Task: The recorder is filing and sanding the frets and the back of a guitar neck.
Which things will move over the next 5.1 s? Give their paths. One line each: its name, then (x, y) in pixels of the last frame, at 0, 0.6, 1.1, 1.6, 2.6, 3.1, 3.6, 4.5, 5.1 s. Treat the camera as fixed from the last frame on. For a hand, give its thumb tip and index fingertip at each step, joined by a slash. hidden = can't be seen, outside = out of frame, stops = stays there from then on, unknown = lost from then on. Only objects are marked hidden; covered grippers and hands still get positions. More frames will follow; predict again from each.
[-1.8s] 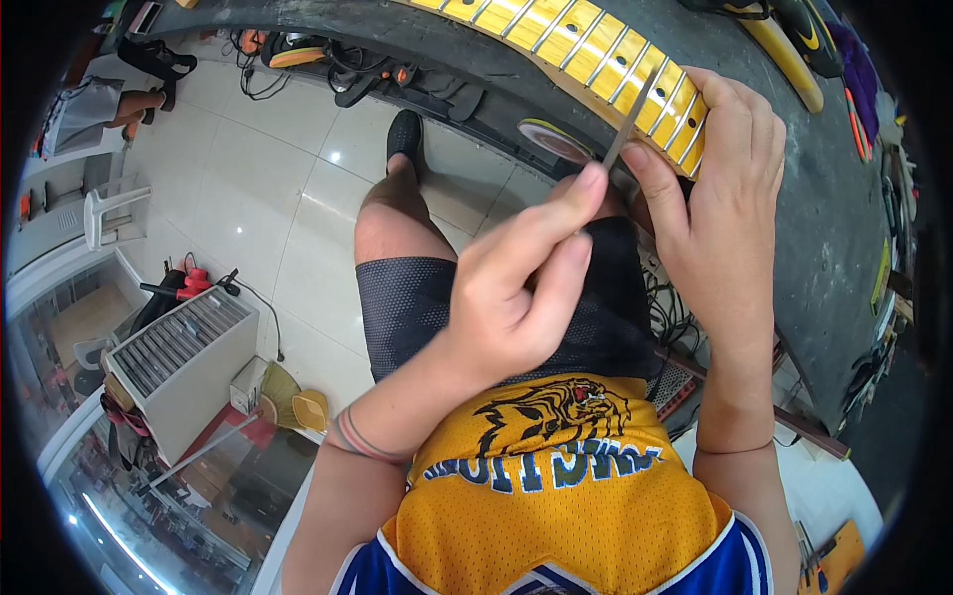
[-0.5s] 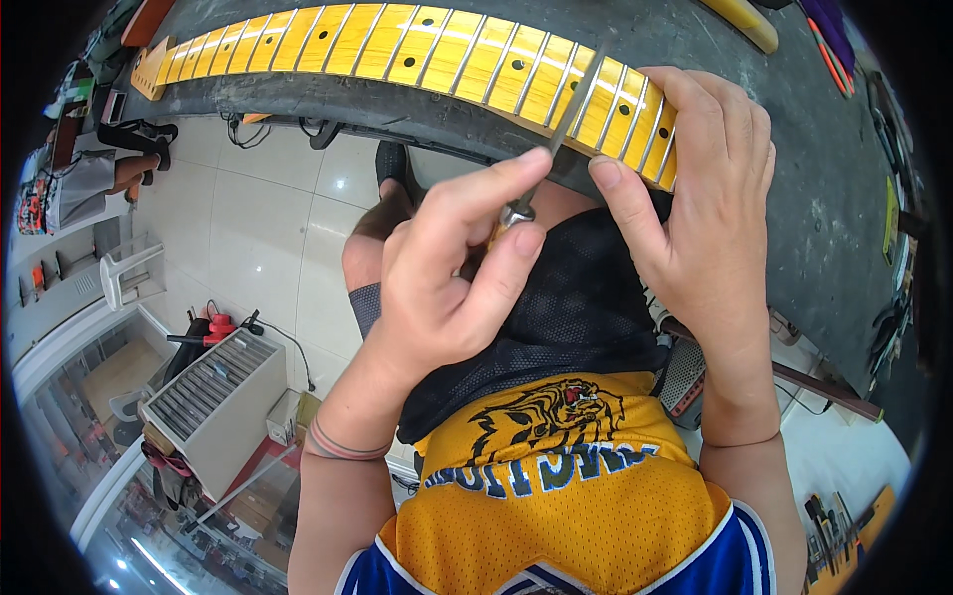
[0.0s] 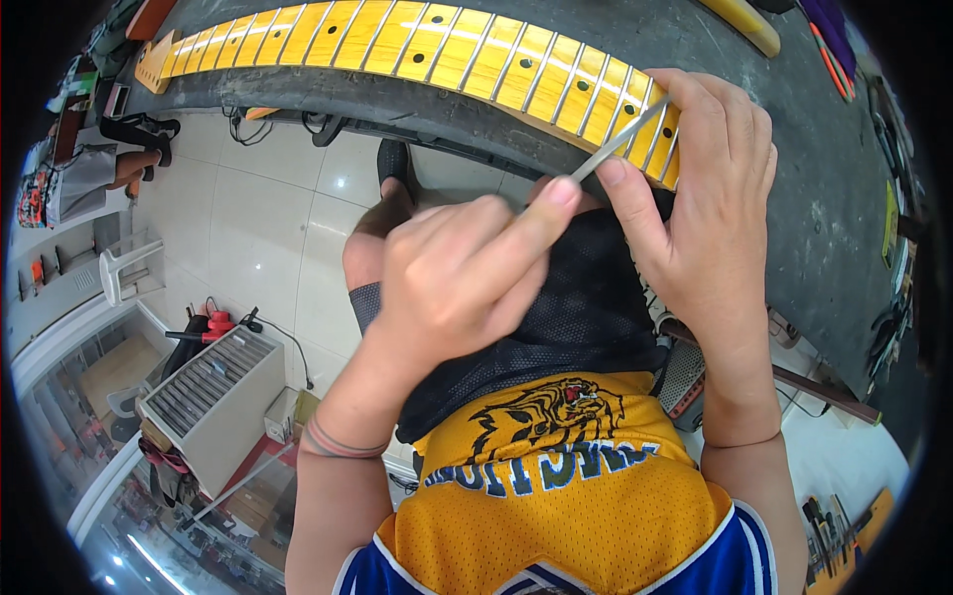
metal file with wooden handle: (579, 174) (525, 208) (514, 154) (531, 199) (529, 209) (582, 147) (559, 202) (603, 168) (538, 213)
left hand: (525, 223)/(572, 185) (472, 248)/(517, 207) (498, 205)/(490, 114) (472, 239)/(521, 199) (476, 246)/(519, 208) (545, 218)/(558, 147) (499, 238)/(548, 201) (553, 227)/(589, 176) (492, 250)/(533, 208)

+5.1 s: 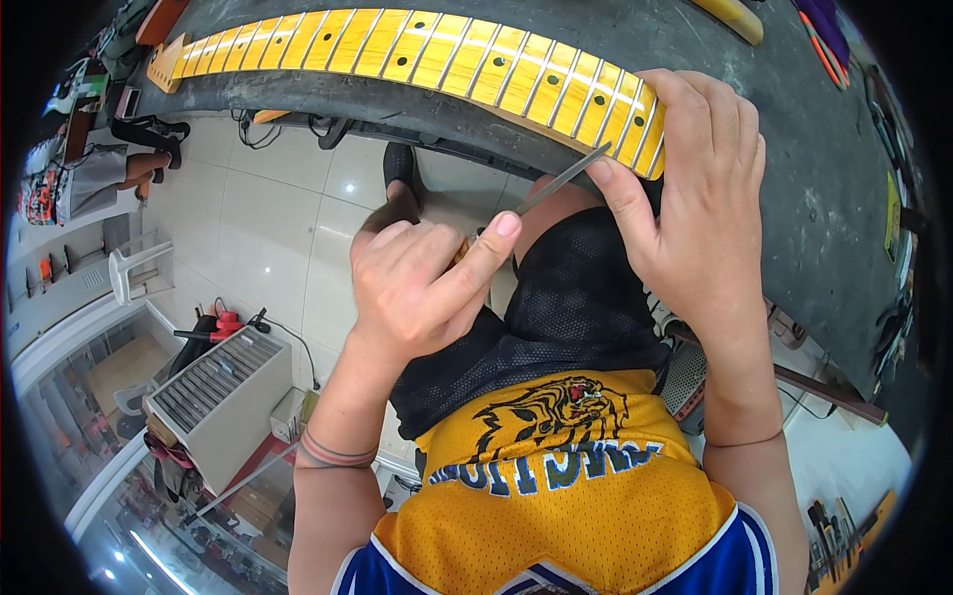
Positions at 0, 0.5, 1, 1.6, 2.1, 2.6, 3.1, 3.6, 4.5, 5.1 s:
metal file with wooden handle: (526, 207) (569, 169) (594, 155) (474, 183) (509, 221) (459, 165) (512, 216) (499, 189) (516, 210) (526, 219)
left hand: (484, 244)/(518, 200) (538, 227)/(550, 167) (557, 222)/(582, 158) (448, 213)/(458, 149) (494, 267)/(493, 206) (457, 219)/(453, 150) (501, 264)/(497, 211) (479, 238)/(495, 178) (495, 267)/(507, 210) (502, 272)/(517, 215)
right hand: (604, 154)/(645, 74) (601, 154)/(645, 74) (605, 153)/(645, 72) (545, 144)/(577, 57) (550, 134)/(577, 58) stops

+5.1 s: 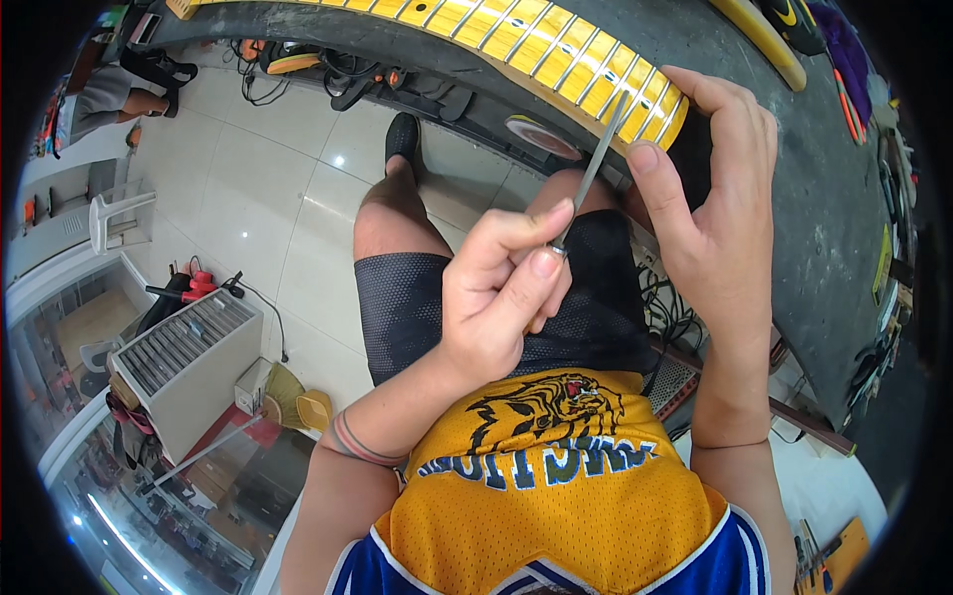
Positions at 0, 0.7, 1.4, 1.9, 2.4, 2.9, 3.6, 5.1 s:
metal file with wooden handle: (576, 205) (563, 203) (567, 165) (630, 132) (576, 205) (611, 121) (587, 194) (639, 159)
left hand: (545, 255)/(567, 200) (533, 258)/(553, 206) (542, 218)/(560, 166) (576, 188)/(608, 144) (534, 251)/(567, 200) (576, 187)/(589, 111) (517, 226)/(593, 194) (586, 218)/(637, 164)
right hand: (644, 143)/(671, 76) (637, 134)/(672, 75) (637, 133)/(675, 76) (641, 134)/(674, 77) (644, 138)/(678, 81) (635, 154)/(678, 81) (665, 166)/(706, 97) (653, 159)/(698, 90)

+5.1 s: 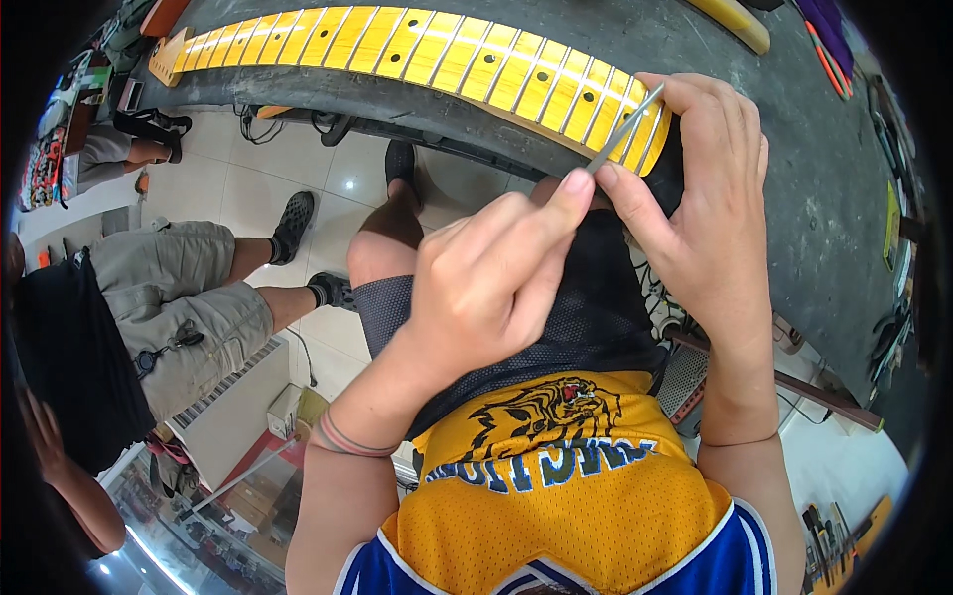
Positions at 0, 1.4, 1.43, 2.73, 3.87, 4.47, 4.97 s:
metal file with wooden handle: (594, 165) (585, 157) (578, 151) (583, 191) (570, 191) (564, 212) (654, 258)
left hand: (552, 232)/(589, 172) (556, 226)/(559, 162) (558, 224)/(563, 158) (555, 254)/(557, 196) (563, 253)/(561, 200) (546, 262)/(554, 203) (641, 307)/(629, 268)
right hand: (612, 161)/(647, 79) (609, 158)/(634, 81) (610, 158)/(636, 81) (619, 155)/(640, 82) (604, 135)/(622, 63) unknown

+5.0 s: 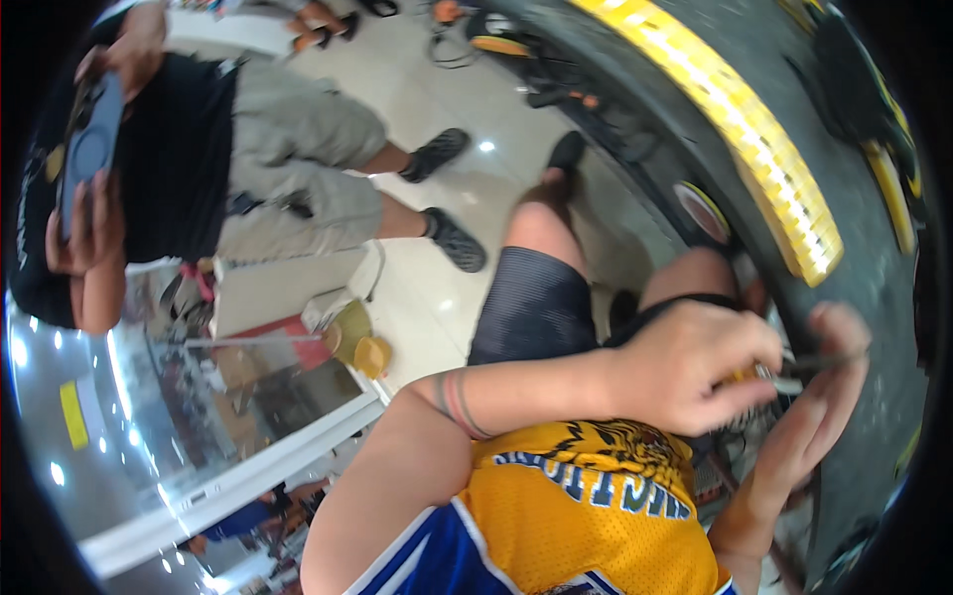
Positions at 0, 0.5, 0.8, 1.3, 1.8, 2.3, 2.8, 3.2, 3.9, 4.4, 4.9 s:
metal file with wooden handle: (789, 366) (811, 451) (746, 429) (714, 321) (738, 307) (758, 318) (727, 292) (662, 242) (708, 324) (728, 283) (766, 293)
left hand: (759, 397)/(774, 364) (655, 540)/(646, 499) (683, 458)/(705, 407) (681, 367)/(695, 319) (693, 310)/(742, 288) (690, 331)/(751, 320) (673, 297)/(735, 294) (662, 313)/(686, 286) (686, 368)/(700, 340) (683, 310)/(727, 277) (711, 324)/(758, 291)

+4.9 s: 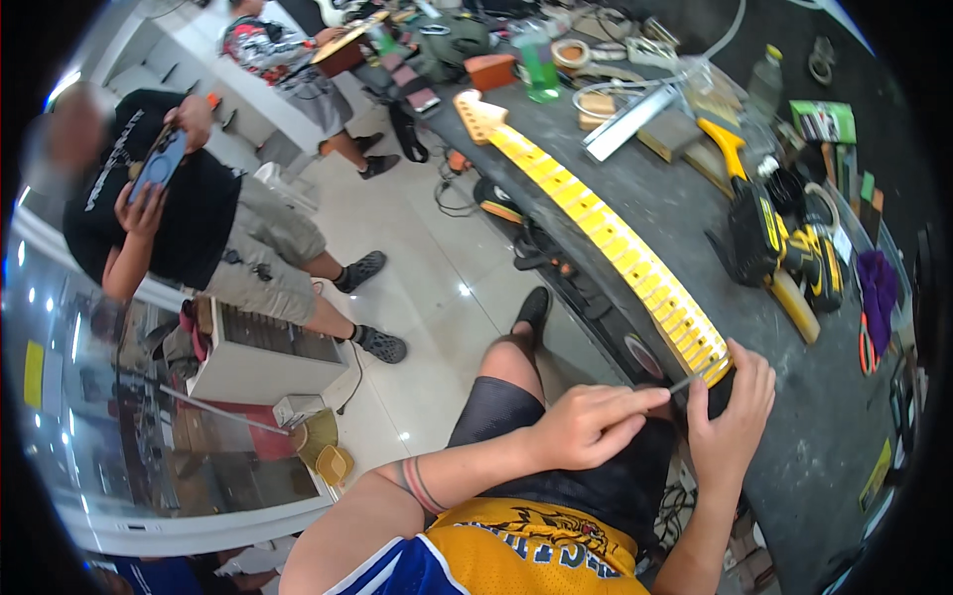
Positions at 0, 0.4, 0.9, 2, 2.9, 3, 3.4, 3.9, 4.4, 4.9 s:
metal file with wooden handle: (673, 388) (665, 401) (638, 365) (664, 384) (666, 385) (656, 386) (687, 382) (651, 392) (683, 368) (645, 388)
left hand: (635, 416)/(665, 386) (630, 430)/(655, 398) (613, 389)/(636, 359) (624, 392)/(667, 376) (630, 392)/(664, 373) (615, 394)/(655, 382) (646, 403)/(684, 382) (617, 399)/(655, 389) (667, 387)/(685, 357) (612, 395)/(647, 383)

